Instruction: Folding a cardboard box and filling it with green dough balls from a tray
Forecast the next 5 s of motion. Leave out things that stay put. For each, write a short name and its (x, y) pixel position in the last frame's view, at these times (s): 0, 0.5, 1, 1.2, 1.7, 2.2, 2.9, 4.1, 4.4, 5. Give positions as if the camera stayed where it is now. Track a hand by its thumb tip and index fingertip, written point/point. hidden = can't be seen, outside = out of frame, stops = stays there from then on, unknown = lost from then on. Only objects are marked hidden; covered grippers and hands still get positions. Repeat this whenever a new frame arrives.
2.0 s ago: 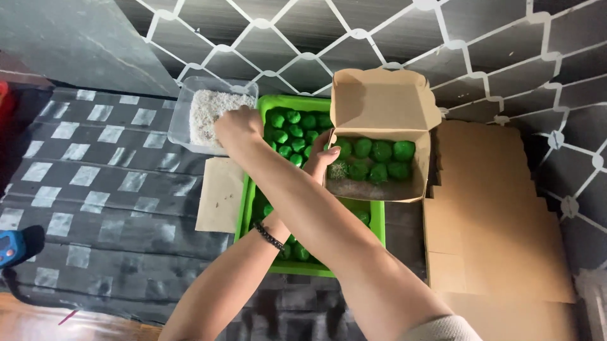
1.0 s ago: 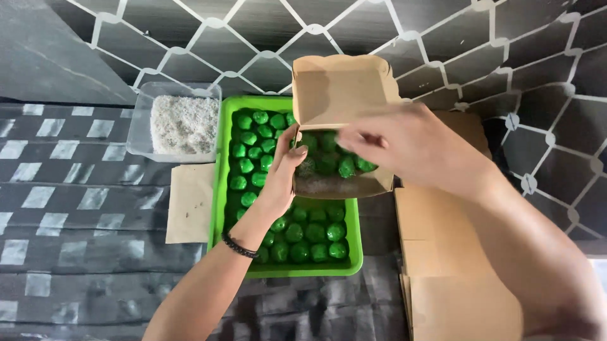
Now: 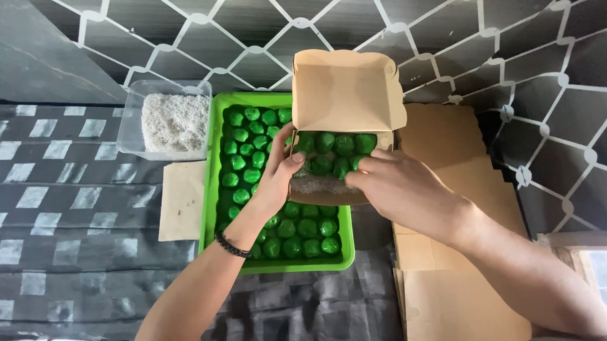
left hand: (304, 155)/(300, 121) (298, 152)/(294, 121) (298, 151)/(296, 118) (297, 148)/(293, 118) (308, 142)/(299, 121) (304, 142)/(301, 123) (298, 146)/(293, 119) (308, 147)/(300, 117) (305, 148)/(299, 117) (302, 148)/(297, 120)
right hand: (367, 186)/(365, 188) (352, 191)/(339, 195) (369, 193)/(358, 195) (351, 180)/(343, 186) (181, 130)/(185, 136) (185, 132)/(183, 137) (338, 164)/(335, 159) (376, 175)/(378, 183) (375, 180)/(377, 186) (367, 175)/(369, 180)

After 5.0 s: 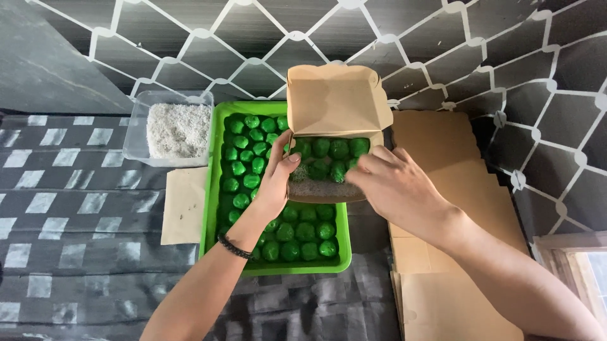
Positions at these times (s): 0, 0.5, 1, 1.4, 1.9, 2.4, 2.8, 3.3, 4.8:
cardboard box of green dough balls: (335, 139) (343, 141) (353, 144) (418, 154) (438, 178) (441, 182) (441, 196) (435, 197) (427, 197)
left hand: (297, 154)/(293, 127) (306, 154)/(302, 127) (319, 154)/(313, 128) (386, 155)/(376, 127) (429, 168)/(409, 155) (406, 153)/(400, 130) (394, 163)/(406, 160) (408, 190)/(382, 159) (397, 200)/(376, 173)
right hand: (361, 180)/(362, 184) (363, 181)/(368, 189) (395, 188)/(362, 182) (462, 184)/(449, 173) (510, 174)/(528, 155) (493, 180)/(505, 153) (497, 214)/(486, 191) (471, 223)/(486, 192) (466, 219)/(479, 196)

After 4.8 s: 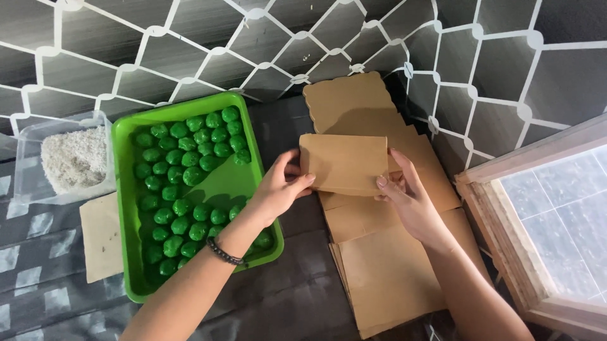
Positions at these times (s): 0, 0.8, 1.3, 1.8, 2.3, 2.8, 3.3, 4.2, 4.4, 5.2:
cardboard box of green dough balls: (344, 165) (349, 161) (351, 159) (350, 155) (349, 153) (351, 153) (298, 154) outside outside outside
left hand: (314, 175)/(296, 153) (327, 151)/(304, 129) (331, 145)/(311, 128) (317, 140)/(317, 133) (325, 129)/(307, 110) (327, 126)/(311, 111) (256, 152)/(232, 127) outside outside outside
right hand: (380, 178)/(393, 151) (373, 165)/(388, 146) (375, 163)/(392, 142) (367, 163)/(389, 137) (386, 135)/(396, 120) (385, 131)/(399, 111) (329, 119)/(338, 93) (336, 147)/(336, 131) (334, 150)/(335, 132) (319, 169)/(313, 149)

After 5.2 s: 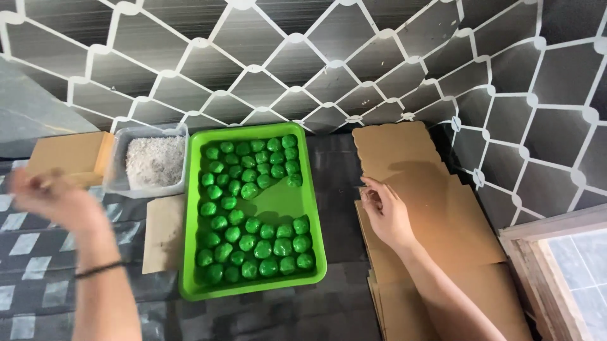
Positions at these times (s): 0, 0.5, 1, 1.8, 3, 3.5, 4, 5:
left hand: (57, 177)/(26, 170) (335, 219)/(346, 200) outside/(303, 294) (411, 316)/(397, 269) (384, 287)/(382, 273) (392, 283)/(389, 264) (397, 281)/(390, 278) (413, 259)/(404, 257)
right hand: (366, 198)/(362, 180) (333, 250)/(333, 223) outside (367, 290)/(353, 253) (391, 223)/(378, 205) (404, 244)/(401, 224) (393, 244)/(392, 225) (425, 258)/(412, 234)

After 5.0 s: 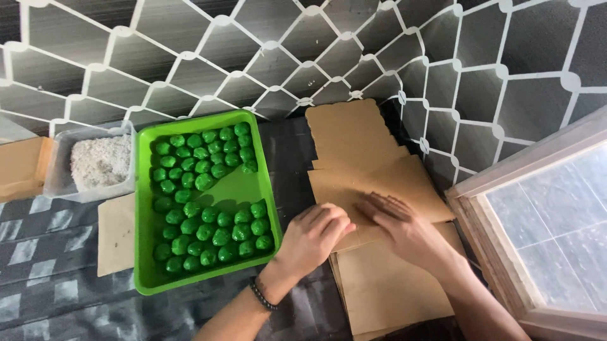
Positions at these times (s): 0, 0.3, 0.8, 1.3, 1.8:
flat cardboard box blank: (365, 177) (406, 138) (350, 161) (303, 154) (245, 115)
left hand: (354, 225)/(345, 224) (350, 220)/(348, 197) (320, 186)/(303, 159) (270, 188)/(272, 163) (199, 167)/(197, 150)
right hand: (370, 224)/(358, 204) (467, 182)/(454, 151) (414, 201)/(427, 185) (377, 176)/(376, 160) (333, 150)/(328, 158)

